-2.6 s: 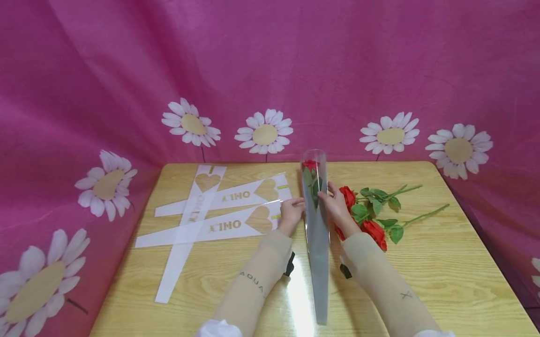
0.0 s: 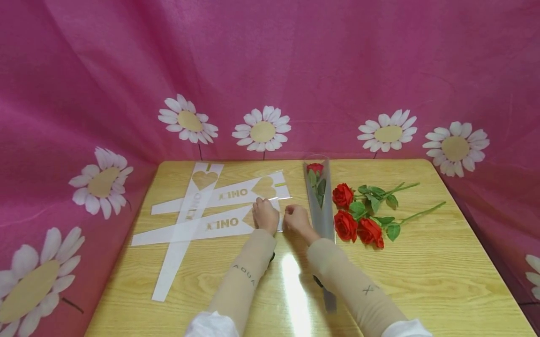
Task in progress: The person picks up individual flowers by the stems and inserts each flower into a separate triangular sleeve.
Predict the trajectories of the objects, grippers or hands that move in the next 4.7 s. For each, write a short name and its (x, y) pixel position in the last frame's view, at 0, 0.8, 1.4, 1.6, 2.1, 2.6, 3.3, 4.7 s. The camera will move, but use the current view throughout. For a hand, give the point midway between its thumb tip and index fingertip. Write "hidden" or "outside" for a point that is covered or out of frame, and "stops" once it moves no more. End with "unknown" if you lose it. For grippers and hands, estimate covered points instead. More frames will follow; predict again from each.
white triangular ONLY sleeve: (218, 225) (216, 225) (238, 222) (240, 222) (249, 223) (253, 222) (257, 224) (258, 227)
left hand: (274, 205) (273, 206) (294, 200) (299, 199) (304, 202) (302, 201) (299, 211) (300, 213)
right hand: (289, 209) (283, 213) (296, 205) (299, 205) (304, 209) (314, 207) (323, 215) (372, 210)

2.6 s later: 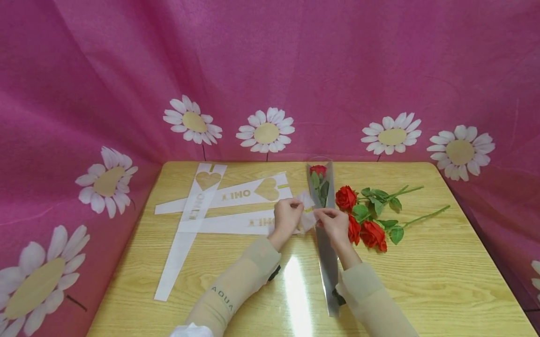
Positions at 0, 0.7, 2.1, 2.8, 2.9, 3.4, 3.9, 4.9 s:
red rose with leafy stem: (391, 230) (391, 230) (391, 230) (391, 230) (391, 230) (384, 233) (384, 232) (393, 205)
left hand: (305, 202) (302, 212) stops
right hand: (317, 209) (326, 217) (375, 213) (381, 226) (382, 226) (386, 228) (385, 227) (397, 204)

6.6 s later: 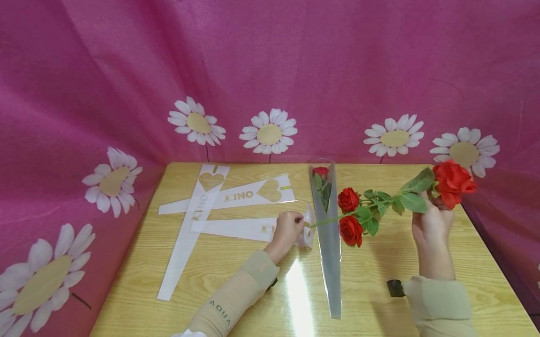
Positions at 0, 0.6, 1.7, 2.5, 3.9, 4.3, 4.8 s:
red rose with leafy stem: (418, 192) (407, 189) (382, 194) (393, 196) (357, 201) (349, 202) (344, 203)
left hand: (305, 217) (307, 221) (312, 226) (310, 222) (321, 213) (323, 209) (322, 208)
right hand: (421, 181) (408, 179) (382, 184) (395, 190) (351, 201) (343, 208) (342, 214)

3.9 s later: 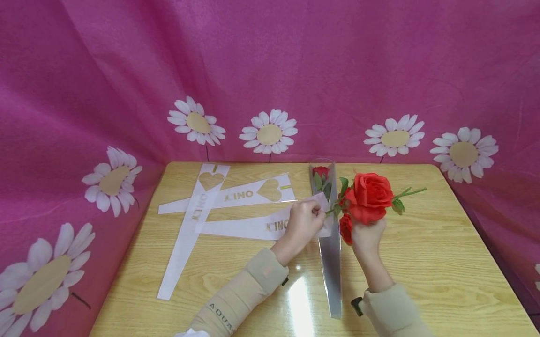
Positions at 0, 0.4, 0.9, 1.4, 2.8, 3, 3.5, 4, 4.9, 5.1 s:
white triangular ONLY sleeve: (272, 227) (275, 225) (273, 225) (268, 221) (269, 221) (269, 222) (264, 221) stops
red rose with leafy stem: (359, 199) (351, 200) (345, 202) (339, 206) (339, 206) (338, 204) (335, 202) (334, 201) (331, 200) (329, 197)
left hand: (322, 211) (324, 207) (324, 207) (324, 205) (325, 203) (322, 199) (311, 196) (313, 194) stops
right hand: (352, 199) (345, 207) (344, 213) (339, 214) (347, 208) (349, 207) (351, 206) (343, 199) (334, 203) (330, 205)

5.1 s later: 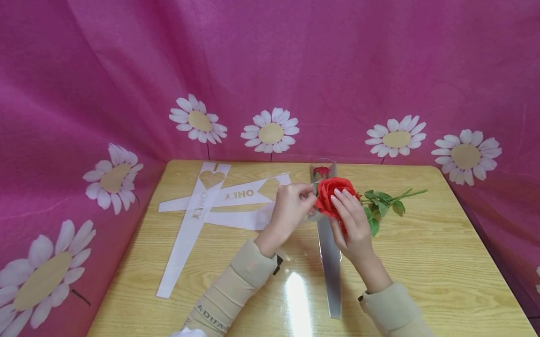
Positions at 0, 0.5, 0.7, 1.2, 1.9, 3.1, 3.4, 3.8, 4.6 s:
white triangular ONLY sleeve: (262, 219) (264, 219) (264, 218) (259, 221) (255, 227) (264, 230) (266, 229) stops
red rose with leafy stem: (331, 199) (328, 198) (327, 197) (326, 198) (324, 201) (328, 209) (332, 211) (333, 211) (316, 218)
left hand: (316, 192) (320, 193) (322, 192) (322, 194) (323, 198) (324, 200) (329, 203) (330, 203) (312, 202)
right hand: (332, 207) (326, 208) (323, 210) (321, 212) (320, 215) (334, 225) (317, 232) stops

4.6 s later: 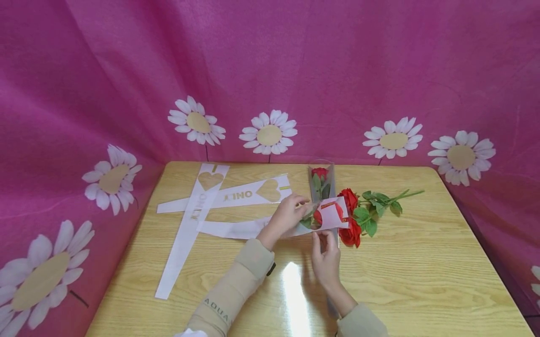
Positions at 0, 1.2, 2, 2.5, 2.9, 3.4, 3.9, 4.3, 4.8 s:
white triangular ONLY sleeve: (265, 227) (288, 228) (304, 222) (306, 228) (306, 226) stops
red rose with leafy stem: (314, 218) (311, 188) (298, 181) stops
left hand: (310, 202) (292, 199) (292, 194) (296, 201) unknown
right hand: (317, 231) (327, 194) (313, 198) (309, 199) (310, 201) (307, 201) (286, 205) stops

